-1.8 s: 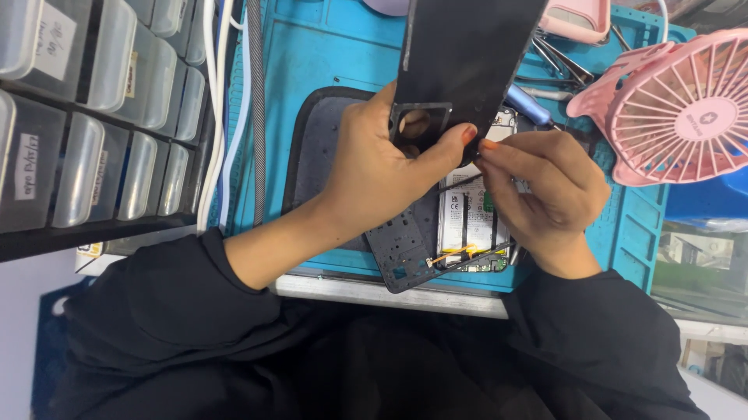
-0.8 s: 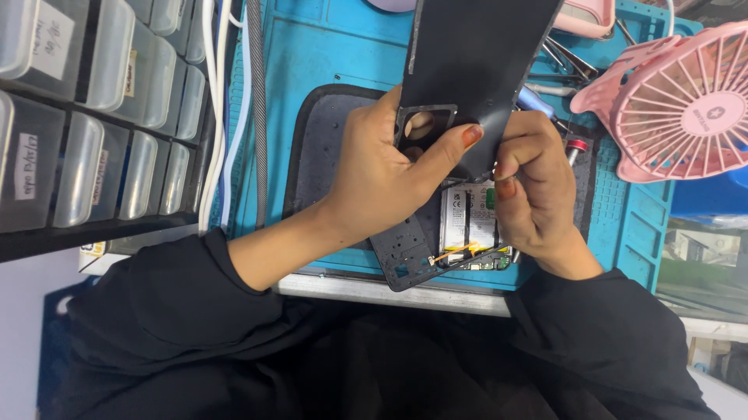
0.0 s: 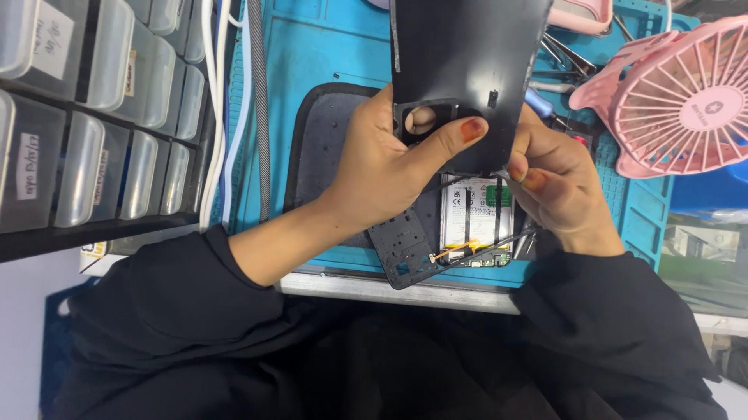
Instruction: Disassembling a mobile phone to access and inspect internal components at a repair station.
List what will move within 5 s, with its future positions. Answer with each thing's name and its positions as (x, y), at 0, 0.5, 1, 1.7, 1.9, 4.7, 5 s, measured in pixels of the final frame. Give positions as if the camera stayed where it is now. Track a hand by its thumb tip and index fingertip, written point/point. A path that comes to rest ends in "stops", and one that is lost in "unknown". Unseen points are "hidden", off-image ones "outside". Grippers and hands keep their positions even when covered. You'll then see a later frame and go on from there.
black phone back cover: (465, 58) (466, 62) (447, 41) (443, 56) (378, 16) (418, 34) (408, 24)
left hand: (479, 124)/(452, 120) (483, 133)/(473, 111) (468, 106)/(448, 111) (459, 105)/(439, 101) (408, 43)/(380, 49) (376, 49)/outside (361, 28)/outside
right hand: (524, 170)/(520, 180) (530, 174)/(535, 181) (552, 149)/(519, 120) (483, 151)/(496, 162) (482, 201)/(486, 213) unknown

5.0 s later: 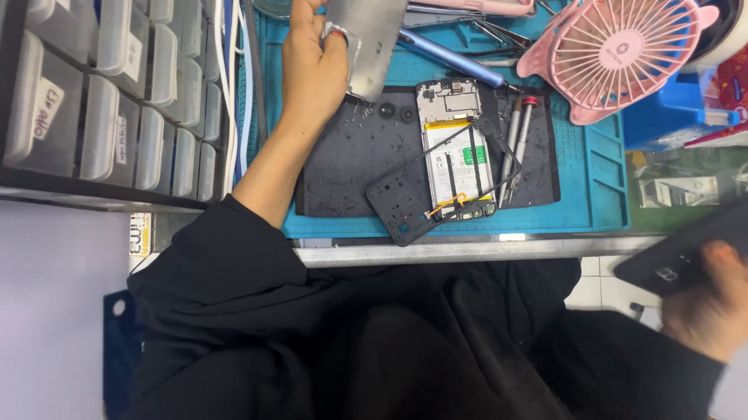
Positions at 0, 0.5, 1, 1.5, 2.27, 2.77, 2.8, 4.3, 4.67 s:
black phone back cover: (365, 29) (349, 12) (363, 20) (394, 30) (405, 74) (369, 20) (369, 20) hidden hidden
dark Redmi smartphone: (707, 243) (577, 133) (576, 117) (583, 123) (602, 144) (606, 164) (606, 163) (607, 171) (614, 171)
left hand: (329, 38)/outside (310, 25)/outside (321, 31)/(321, 5) (327, 31)/(326, 6) (332, 28)/outside outside outside unknown
right hand: (710, 248)/(718, 244) (549, 167)/(615, 120) (617, 149)/(604, 110) (583, 167)/(611, 121) (595, 183)/(633, 133) (601, 200)/(629, 153) (601, 202)/(630, 155) (601, 208)/(630, 164) (606, 210)/(642, 159)

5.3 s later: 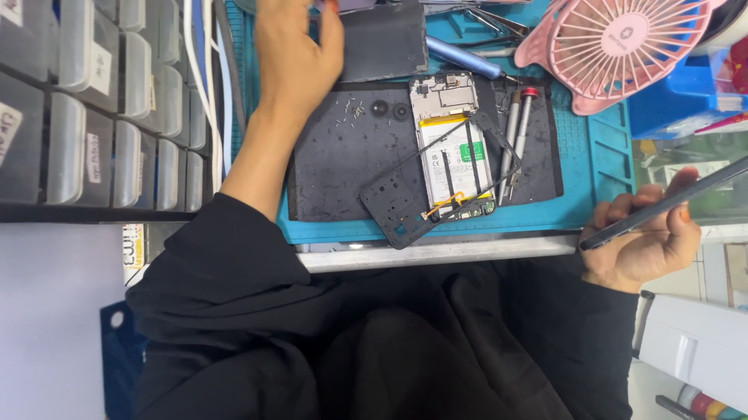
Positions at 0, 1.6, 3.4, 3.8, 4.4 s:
black phone back cover: (365, 42) (367, 24) (376, 5) outside (414, 2)
dark Redmi smartphone: (672, 201) (662, 217) hidden hidden hidden
left hand: (324, 6)/(331, 8) (315, 9)/outside outside outside outside

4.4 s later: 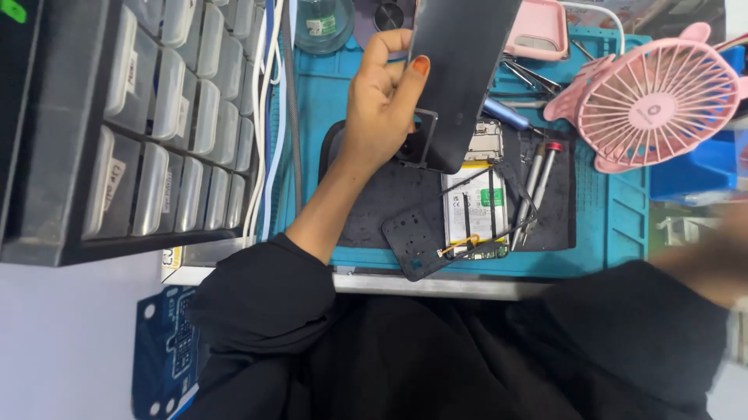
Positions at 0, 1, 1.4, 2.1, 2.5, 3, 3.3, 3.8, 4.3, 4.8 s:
black phone back cover: (458, 70) (462, 73) (452, 63) (433, 59) (443, 62) (457, 65) (454, 66) (459, 68) (448, 64) (465, 74)
left hand: (423, 60)/(423, 48) (457, 118)/(450, 115) (453, 112)/(447, 107) (449, 104)/(429, 116) (450, 115)/(444, 101) (454, 118)/(448, 111) (453, 119)/(449, 111) (453, 113)/(421, 131) (450, 116)/(443, 110) (459, 119)/(452, 115)

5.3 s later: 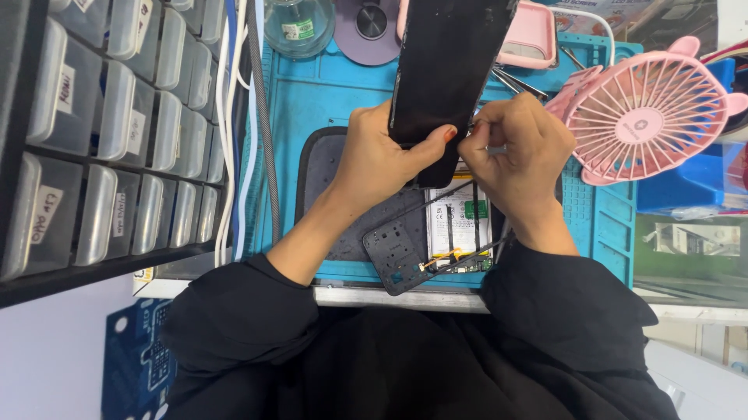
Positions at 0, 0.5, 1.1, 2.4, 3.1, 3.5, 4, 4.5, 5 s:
black phone back cover: (446, 79) (449, 79) (443, 76) (466, 123) (466, 124) (466, 122) (470, 126) (457, 130) (459, 125)
left hand: (440, 134)/(436, 124) (444, 140)/(442, 122) (437, 133)/(431, 124) (449, 170)/(419, 170) (447, 167)/(417, 168) (446, 166)/(421, 170) (444, 172)/(421, 175) (433, 177)/(415, 177) (437, 173)/(405, 174)
right hand: (487, 123)/(477, 126) (502, 115)/(494, 117) (455, 128)/(467, 132) (542, 82)/(545, 86) (548, 88)/(546, 96) (541, 98)/(546, 87) (548, 111)/(549, 112) (650, 112)/(641, 112) (525, 99)/(546, 108)

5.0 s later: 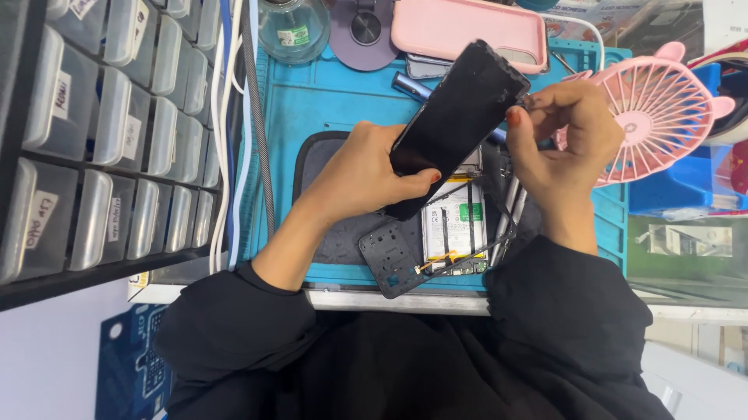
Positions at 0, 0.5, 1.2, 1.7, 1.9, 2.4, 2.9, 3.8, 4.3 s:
black phone back cover: (453, 128) (454, 130) (424, 172) (422, 187) (421, 189) (416, 186) (424, 169) (456, 140) (467, 129)
left hand: (432, 175)/(401, 176) (433, 178)/(405, 179) (418, 119)/(437, 155) (430, 140)/(429, 163) (428, 142)/(429, 164) (413, 129)/(408, 161) (411, 114)/(411, 148) (407, 104)/(410, 106) (420, 120)/(431, 120)
right hand: (517, 102)/(539, 111) (528, 100)/(532, 106) (485, 113)/(472, 121) (470, 123)/(470, 125) (479, 126)/(476, 131) (535, 109)/(522, 127) (453, 150)/(457, 155) (484, 121)/(485, 128) (505, 116)/(501, 117)

